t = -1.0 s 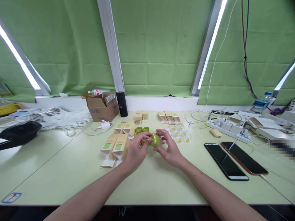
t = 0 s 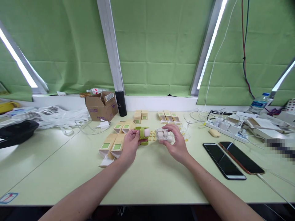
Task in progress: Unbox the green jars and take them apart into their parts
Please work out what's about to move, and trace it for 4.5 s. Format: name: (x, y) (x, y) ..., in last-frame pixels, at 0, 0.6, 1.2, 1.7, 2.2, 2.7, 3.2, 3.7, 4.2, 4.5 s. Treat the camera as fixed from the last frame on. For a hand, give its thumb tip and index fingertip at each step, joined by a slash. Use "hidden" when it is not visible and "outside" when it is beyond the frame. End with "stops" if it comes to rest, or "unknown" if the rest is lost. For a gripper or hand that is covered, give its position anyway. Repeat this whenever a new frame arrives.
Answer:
green jar base: (142, 133) (143, 133) (143, 133) (144, 134) (149, 138) (156, 137) (155, 136) (150, 137) (153, 136) (149, 136)
clear plastic jar lid: (162, 135) (190, 140) (188, 143) stops
pale pink jar insert: (147, 133) (148, 133) (149, 133) (149, 134) (152, 136) (153, 135) (152, 134) (154, 137) (157, 135) (154, 138)
left hand: (142, 129)/(139, 133) (143, 130)/(140, 134) (144, 130)/(140, 134) (147, 134)/(143, 136) (150, 137)/(147, 138) (153, 140)/(151, 132) (152, 138)/(149, 131) (152, 140)/(153, 131) (147, 134)/(149, 132) (150, 138)/(150, 133)
right hand: (163, 139)/(163, 130) (195, 143)/(194, 145) (195, 147)/(193, 147) (164, 137)/(161, 126) (151, 144)/(150, 132) (153, 141)/(157, 128) (155, 141)/(155, 130) (155, 140)/(151, 131) (155, 137)/(154, 132) (154, 141)/(151, 135)

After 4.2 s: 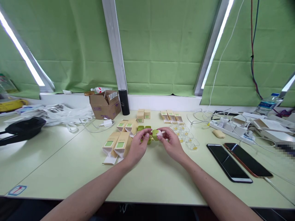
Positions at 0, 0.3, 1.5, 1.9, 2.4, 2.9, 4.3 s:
green jar base: (155, 134) (152, 135) (152, 136) (152, 135) (150, 133) (148, 130) (148, 130)
pale pink jar insert: (159, 134) (157, 137) (157, 136) (159, 133) (166, 129) (166, 130) (173, 144)
left hand: (150, 133)/(152, 131) (153, 137)/(153, 132) (154, 139)/(156, 132) (155, 139)/(155, 131) (150, 136)/(150, 126) (147, 133)/(146, 125) (148, 134)/(146, 125)
right hand: (158, 136)/(157, 131) (157, 140)/(154, 134) (158, 139)/(155, 132) (159, 135)/(158, 131) (169, 127)/(164, 128) (164, 132)/(164, 126) (180, 147)/(172, 143)

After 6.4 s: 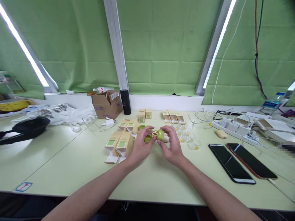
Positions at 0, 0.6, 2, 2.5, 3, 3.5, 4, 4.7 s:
green jar base: (160, 134) (159, 136) (159, 138) stops
left hand: (156, 136)/(154, 129) (155, 137)/(155, 134) (156, 139)/(155, 131) (159, 142)/(158, 131) (157, 143)/(157, 135) stops
right hand: (160, 140)/(161, 130) (160, 141)/(160, 131) (160, 143)/(157, 133) (163, 141)/(160, 129) (161, 140)/(156, 137) (162, 140)/(157, 141) (162, 138)/(158, 141) (163, 138)/(159, 142)

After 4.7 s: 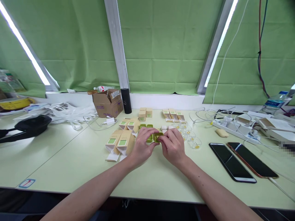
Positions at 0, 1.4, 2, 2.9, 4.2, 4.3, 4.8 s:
green jar base: (157, 137) (154, 134) (146, 127) (147, 127) (149, 146) stops
small yellow ring clip: hidden (159, 134) (161, 135) (158, 140) hidden hidden hidden
left hand: (157, 141)/(159, 133) (154, 138)/(154, 130) (150, 129)/(147, 128) (143, 126)/(148, 129) (146, 148)/(142, 154) stops
right hand: (163, 137)/(159, 141) (164, 138)/(160, 140) (164, 135)/(161, 137) (162, 141)/(159, 145) (164, 145)/(161, 146) (165, 145)/(161, 146) (162, 145)/(158, 143)

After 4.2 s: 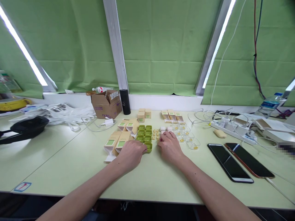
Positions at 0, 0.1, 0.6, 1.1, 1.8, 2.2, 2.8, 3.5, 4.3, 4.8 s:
small tan carton with green label: (148, 114) (148, 114) (148, 114) (148, 114) (148, 114) (148, 114) (148, 114) (150, 115) (159, 131) (161, 134)
left hand: (144, 149)/(141, 156) (144, 150)/(141, 157) (145, 150)/(142, 156) (145, 149)/(142, 156) (144, 149)/(142, 155) (139, 135)/(142, 136) (145, 116)/(144, 110) (149, 116)/(150, 112) (157, 121)/(153, 119) (154, 134)/(158, 130)
right hand: (163, 146)/(160, 147) (163, 146)/(160, 147) (161, 146)/(157, 145) (159, 146)/(154, 144) (162, 142)/(157, 141) (166, 139)/(165, 143) (169, 135)/(165, 129) (169, 132)/(167, 130) (163, 138)/(167, 120) (162, 142)/(165, 125)

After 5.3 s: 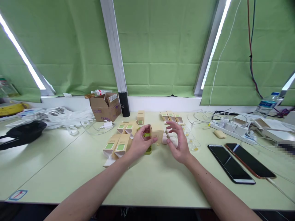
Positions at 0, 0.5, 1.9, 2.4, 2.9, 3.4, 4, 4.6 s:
small tan carton with green label: (157, 136) (157, 136) (158, 136) (158, 136) (157, 135) (156, 135) (156, 136) (152, 131)
green jar with clear lid: hidden hidden hidden hidden (157, 135) (157, 134) (162, 133) (168, 133)
left hand: (158, 138)/(153, 127) (151, 141)/(159, 134) (152, 142)/(156, 133) (152, 140)/(157, 133) (152, 141)/(157, 127) (151, 140)/(155, 126) (151, 141)/(162, 130) (147, 136)/(152, 123)
right hand: (168, 138)/(169, 124) (164, 141)/(164, 129) (168, 137)/(169, 126) (174, 131)/(178, 122) (175, 136)/(166, 129) (168, 137)/(165, 132) (163, 136)/(163, 139) (173, 128)/(174, 130)

